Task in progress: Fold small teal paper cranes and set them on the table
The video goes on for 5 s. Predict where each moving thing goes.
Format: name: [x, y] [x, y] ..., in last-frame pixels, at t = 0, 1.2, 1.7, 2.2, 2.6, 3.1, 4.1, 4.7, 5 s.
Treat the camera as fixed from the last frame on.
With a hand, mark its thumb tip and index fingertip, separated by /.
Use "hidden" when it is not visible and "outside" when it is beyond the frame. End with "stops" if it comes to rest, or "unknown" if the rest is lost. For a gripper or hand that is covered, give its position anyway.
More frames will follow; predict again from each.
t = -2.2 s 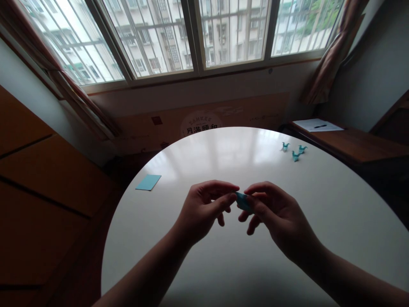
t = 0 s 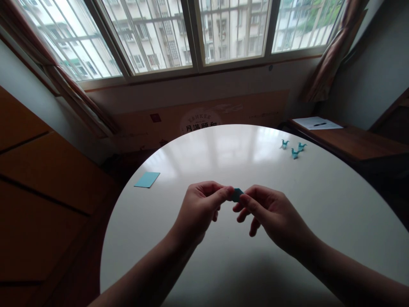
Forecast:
partly folded teal paper crane: [236, 195] [237, 198] [237, 201] [244, 192] [239, 193] [244, 191] [242, 203] [241, 200] [242, 198]
left hand: [238, 189]/[235, 199] [242, 195]/[237, 204] [236, 191]/[233, 195] [237, 191]/[233, 186] [233, 193]/[236, 194] [241, 196]/[242, 197] [243, 205]/[237, 204] [246, 198]/[234, 198] [242, 197]/[234, 194]
right hand: [239, 198]/[236, 206] [237, 198]/[236, 200] [236, 197]/[235, 201] [243, 192]/[240, 194] [237, 200]/[233, 194] [241, 196]/[237, 193] [241, 209]/[233, 207] [240, 205]/[232, 201] [241, 198]/[235, 199]

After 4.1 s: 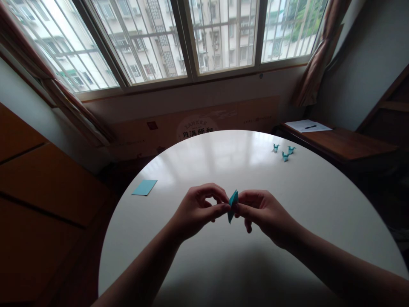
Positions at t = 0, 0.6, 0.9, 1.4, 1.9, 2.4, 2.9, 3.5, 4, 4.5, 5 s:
partly folded teal paper crane: [233, 206] [232, 202] [233, 201] [234, 197] [232, 196] [232, 197] [230, 196] [225, 193] [224, 193] [229, 198] [229, 197]
left hand: [233, 207]/[228, 206] [236, 201]/[226, 201] [233, 200]/[226, 197] [234, 203]/[228, 201] [232, 200]/[232, 198] [237, 200]/[234, 201] [234, 197]/[232, 199] [230, 193]/[229, 196] [230, 195]/[228, 197] [237, 202]/[235, 202] [237, 201]/[235, 203]
right hand: [231, 211]/[226, 209] [231, 207]/[225, 204] [232, 200]/[227, 202] [232, 203]/[228, 201] [232, 206]/[225, 198] [231, 203]/[226, 197] [233, 201]/[227, 199] [233, 202]/[226, 193] [236, 204]/[222, 196] [233, 207]/[231, 202] [232, 210]/[231, 197]

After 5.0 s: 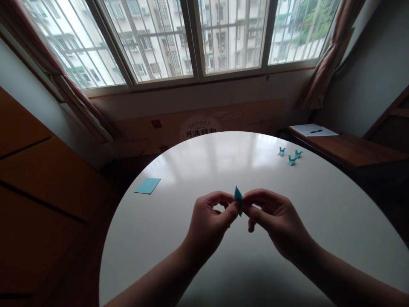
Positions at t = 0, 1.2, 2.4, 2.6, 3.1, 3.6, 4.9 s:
left hand: [247, 205]/[243, 207] [245, 206]/[241, 208] [243, 200]/[240, 208] [244, 202]/[241, 208] [241, 197]/[238, 206] stops
right hand: [241, 214]/[240, 200] [243, 210]/[247, 201] [241, 209]/[234, 201] [241, 208]/[235, 202] [242, 204]/[235, 200] [242, 208]/[235, 201] [245, 199]/[237, 202]

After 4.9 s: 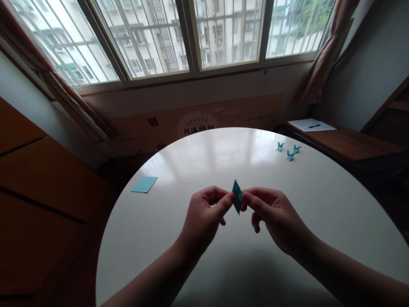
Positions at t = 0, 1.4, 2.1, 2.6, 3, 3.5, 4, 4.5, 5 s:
left hand: [237, 193]/[234, 202] [239, 195]/[243, 194] [241, 197]/[243, 198] [241, 198]/[241, 201] [240, 194]/[241, 200] [240, 196]/[239, 196] [234, 191]/[235, 192] [235, 195]/[234, 207] [238, 195]/[237, 193]
right hand: [242, 196]/[234, 199] [235, 201]/[239, 193] [237, 200]/[236, 197] [239, 200]/[234, 198] [237, 199]/[236, 196] [238, 200]/[237, 199] [234, 201]/[229, 202] [233, 202]/[226, 206] [235, 200]/[230, 198]

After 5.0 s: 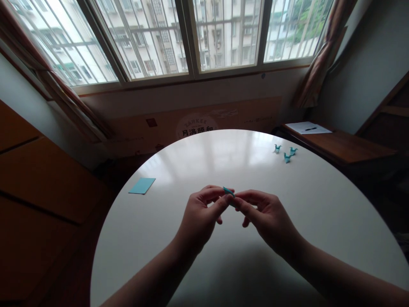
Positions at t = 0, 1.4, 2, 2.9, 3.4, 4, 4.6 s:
partly folded teal paper crane: [229, 194] [236, 200] [236, 200] [235, 201] [238, 198] [234, 199] [234, 199]
left hand: [235, 197]/[234, 194] [234, 203]/[235, 203] [236, 205]/[235, 204] [240, 203]/[236, 205] [243, 207]/[239, 206] [238, 201]/[233, 203] [236, 197]/[235, 202]
right hand: [233, 201]/[227, 200] [234, 204]/[233, 207] [234, 205]/[230, 203] [233, 207]/[232, 206] [233, 208]/[235, 207] [235, 204]/[228, 199] [234, 203]/[228, 200]

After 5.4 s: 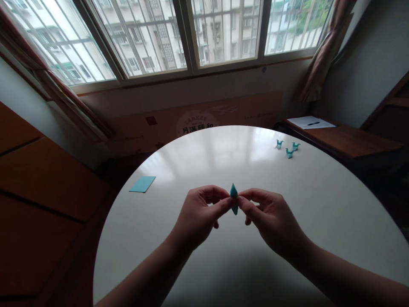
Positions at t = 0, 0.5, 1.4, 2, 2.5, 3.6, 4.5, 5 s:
left hand: [239, 203]/[235, 202] [237, 199]/[237, 201] [235, 199]/[234, 201] [232, 198]/[229, 201] [234, 199]/[231, 198] [232, 201]/[235, 199] [233, 210]/[239, 215] [233, 205]/[240, 205]
right hand: [234, 200]/[228, 203] [236, 197]/[230, 198] [232, 200]/[227, 198] [235, 197]/[236, 198] [232, 203]/[229, 196] [235, 202]/[231, 196] [238, 211]/[236, 207] [239, 211]/[235, 204]

